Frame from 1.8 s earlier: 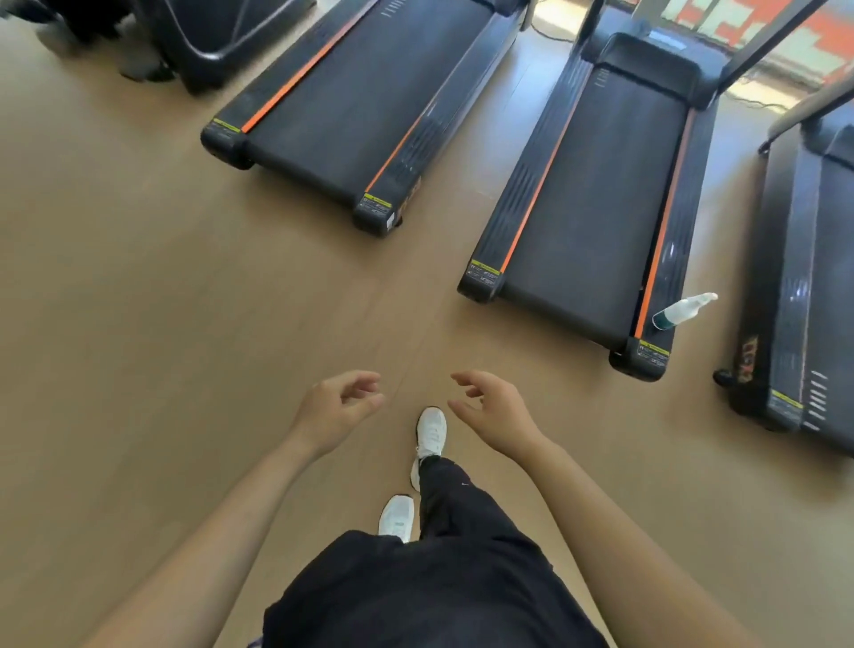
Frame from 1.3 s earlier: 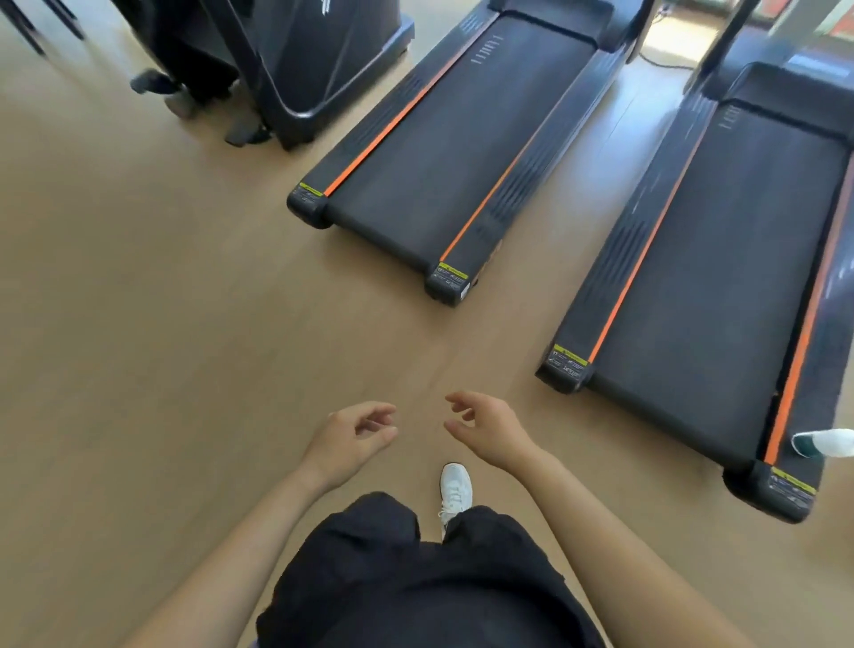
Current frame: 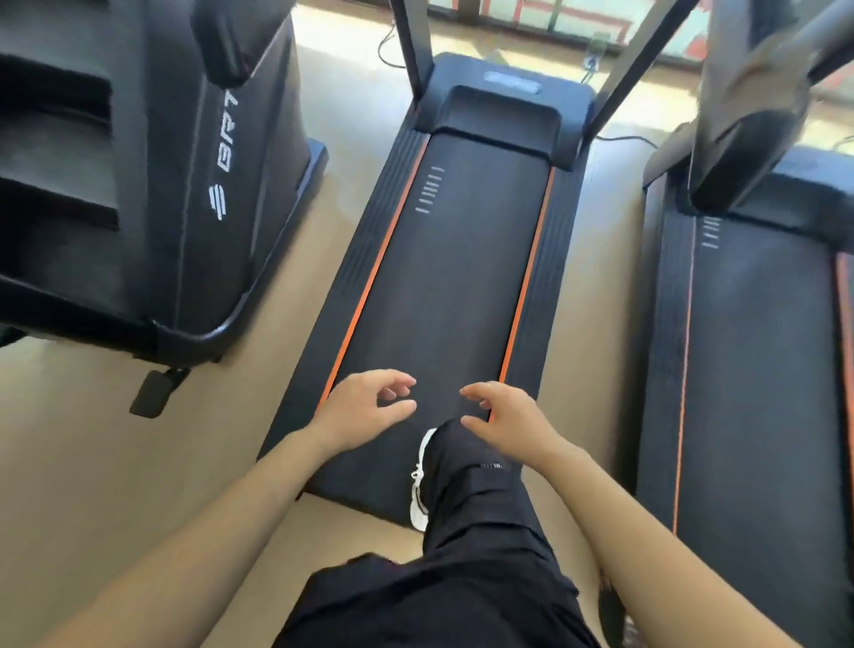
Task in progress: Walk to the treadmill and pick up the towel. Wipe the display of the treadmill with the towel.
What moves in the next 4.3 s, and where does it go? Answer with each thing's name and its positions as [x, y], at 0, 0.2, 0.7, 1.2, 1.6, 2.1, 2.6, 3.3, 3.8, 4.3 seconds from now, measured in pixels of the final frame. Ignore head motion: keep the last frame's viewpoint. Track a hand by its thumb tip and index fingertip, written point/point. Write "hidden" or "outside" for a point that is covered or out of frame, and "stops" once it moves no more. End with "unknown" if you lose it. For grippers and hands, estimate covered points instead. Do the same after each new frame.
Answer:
pink towel: [761, 91] [761, 91] [761, 91] [762, 94] [779, 63] outside outside outside outside outside
left hand: [410, 404]/[413, 384] [440, 275]/[444, 260] [610, 30]/[614, 31] [808, 14]/[791, 29] outside outside outside outside outside outside
right hand: [465, 419]/[461, 393] [492, 299]/[488, 280] [678, 63]/[686, 61] [807, 66]/[820, 69] [801, 44]/[801, 30] outside outside outside outside outside

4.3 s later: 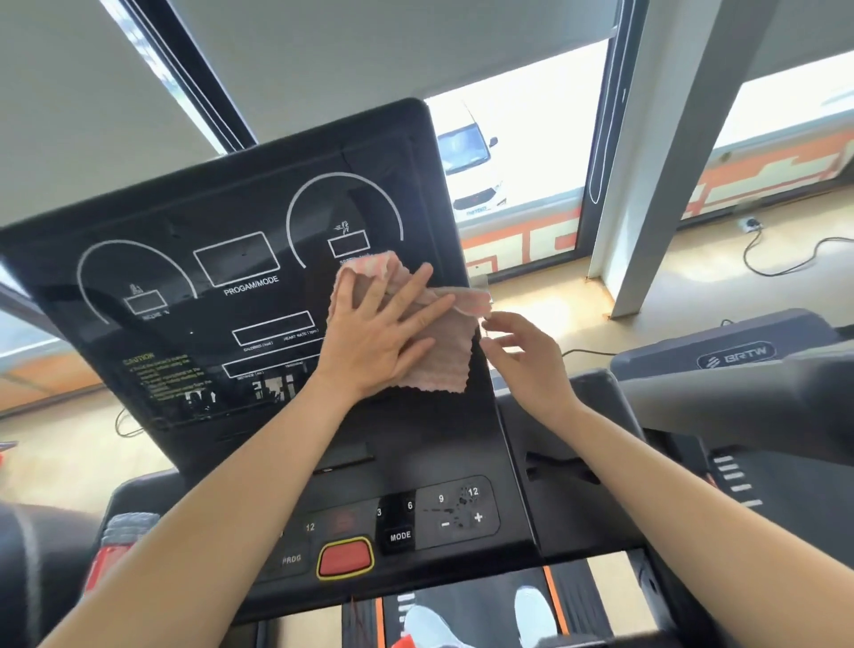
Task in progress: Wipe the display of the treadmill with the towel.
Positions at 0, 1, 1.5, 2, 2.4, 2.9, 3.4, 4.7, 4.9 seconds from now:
pink towel: [411, 323] [364, 173] [341, 283] [346, 345] [266, 229] [242, 234] [290, 359] [254, 376] [231, 369]
left hand: [431, 335]/[445, 287] [400, 180]/[358, 104] [386, 291]/[322, 249] [386, 348]/[324, 311] [312, 237]/[240, 182] [294, 242]/[217, 195] [324, 355]/[258, 335] [280, 362]/[208, 358] [261, 353]/[181, 346]
right hand: [486, 338]/[486, 316] [455, 333]/[467, 273] [427, 281]/[446, 209] [426, 298]/[438, 229] [424, 302]/[436, 229] [328, 235]/[321, 168] [261, 230]/[232, 164] [198, 252]/[151, 191] [201, 265]/[148, 197]

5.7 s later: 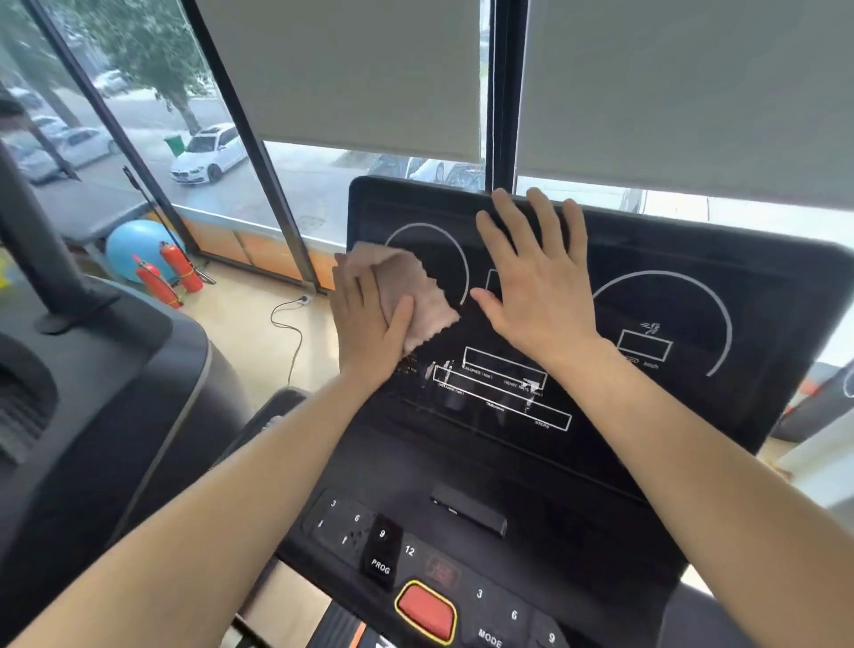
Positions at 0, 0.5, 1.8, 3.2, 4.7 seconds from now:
pink towel: [396, 294] [391, 396] [342, 438] [621, 564] [388, 468]
left hand: [404, 294]/[363, 264] [414, 407]/[378, 359] [340, 437]/[337, 416] [412, 510]/[371, 452] [320, 530]/[299, 490]
right hand: [482, 284]/[493, 208] [481, 292]/[491, 219] [369, 439]/[362, 408] [664, 579]/[665, 544] [390, 485]/[398, 473]

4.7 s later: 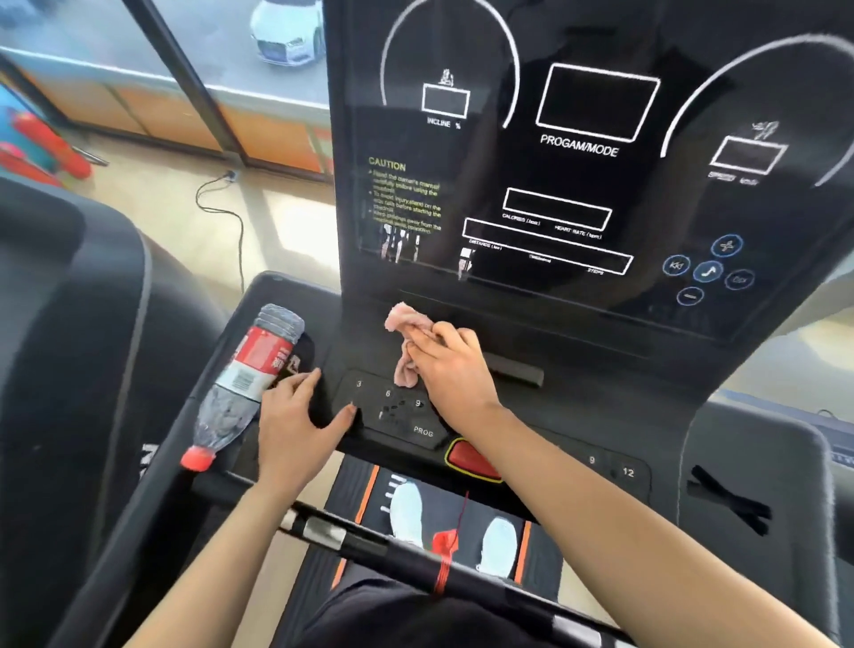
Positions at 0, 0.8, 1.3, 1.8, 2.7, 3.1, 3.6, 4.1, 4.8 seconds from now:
pink towel: [407, 341] [353, 342] [348, 397] [342, 387] [355, 385] [393, 406] [511, 442] [644, 483] [641, 492]
left hand: [349, 409]/[315, 376] [341, 375]/[330, 362] [283, 429]/[289, 415] [296, 413]/[298, 409] [370, 424]/[372, 377] [419, 439]/[422, 392] [538, 477]/[543, 429] [674, 542]/[689, 495] [422, 473]/[341, 412]
right hand: [414, 357]/[417, 344] [393, 352]/[384, 340] [417, 411]/[406, 400] [373, 365]/[370, 373] [465, 516]/[496, 474] [486, 530]/[521, 482] [592, 584]/[627, 546] [644, 617]/[669, 584] [578, 492]/[619, 452]

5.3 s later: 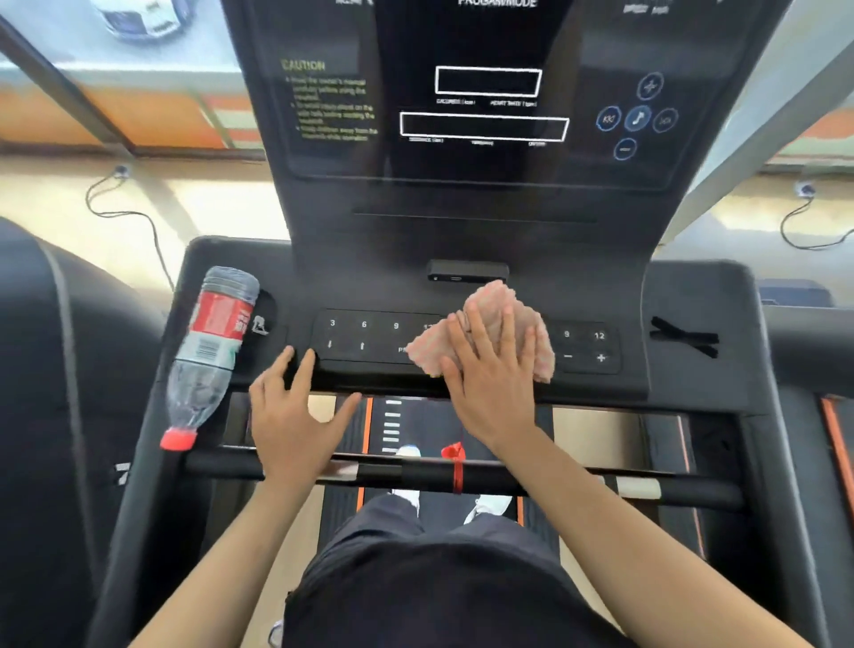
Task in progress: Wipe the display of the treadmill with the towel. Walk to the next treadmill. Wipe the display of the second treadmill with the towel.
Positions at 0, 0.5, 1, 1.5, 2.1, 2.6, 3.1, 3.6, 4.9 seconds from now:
pink towel: [484, 335] [357, 345] [458, 563] outside outside outside outside outside outside
left hand: [353, 391]/[306, 357] [308, 412]/[289, 372] [421, 539]/[442, 502] outside outside outside outside outside outside
right hand: [449, 359]/[457, 320] [332, 395]/[314, 352] [454, 582]/[461, 537] outside outside outside outside outside outside

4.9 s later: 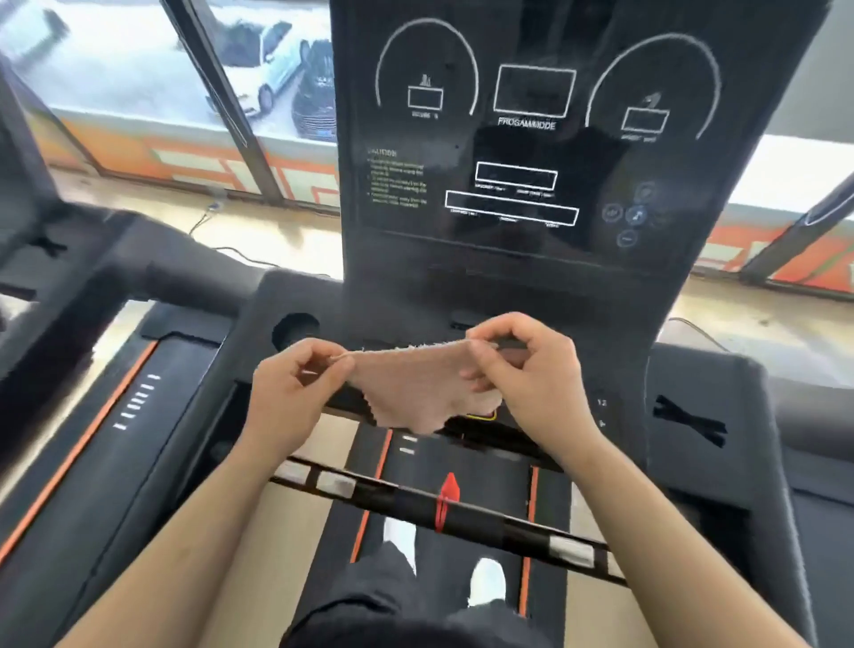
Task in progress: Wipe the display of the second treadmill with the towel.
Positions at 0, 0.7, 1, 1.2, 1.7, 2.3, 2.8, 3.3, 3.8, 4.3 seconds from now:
pink towel: [420, 385] [378, 216] [383, 219] [380, 210] [394, 45] [437, 164] [448, 202] [540, 38] [510, 205] [567, 132]
left hand: [347, 363]/[350, 360] [330, 225]/[336, 233] [333, 228]/[337, 242] [328, 226]/[337, 233] [345, 251]/[341, 235] [364, 254]/[347, 234] [396, 261]/[341, 237] [405, 259]/[337, 239] [407, 260]/[338, 240] [441, 280]/[415, 241]
right hand: [478, 348]/[476, 345] [361, 225]/[348, 195] [358, 247]/[339, 210] [356, 241]/[335, 198] [354, 81]/[353, 6] [396, 199]/[409, 125] [417, 240]/[417, 172] [485, 68]/outside [477, 226]/[496, 169] [518, 146]/[561, 78]

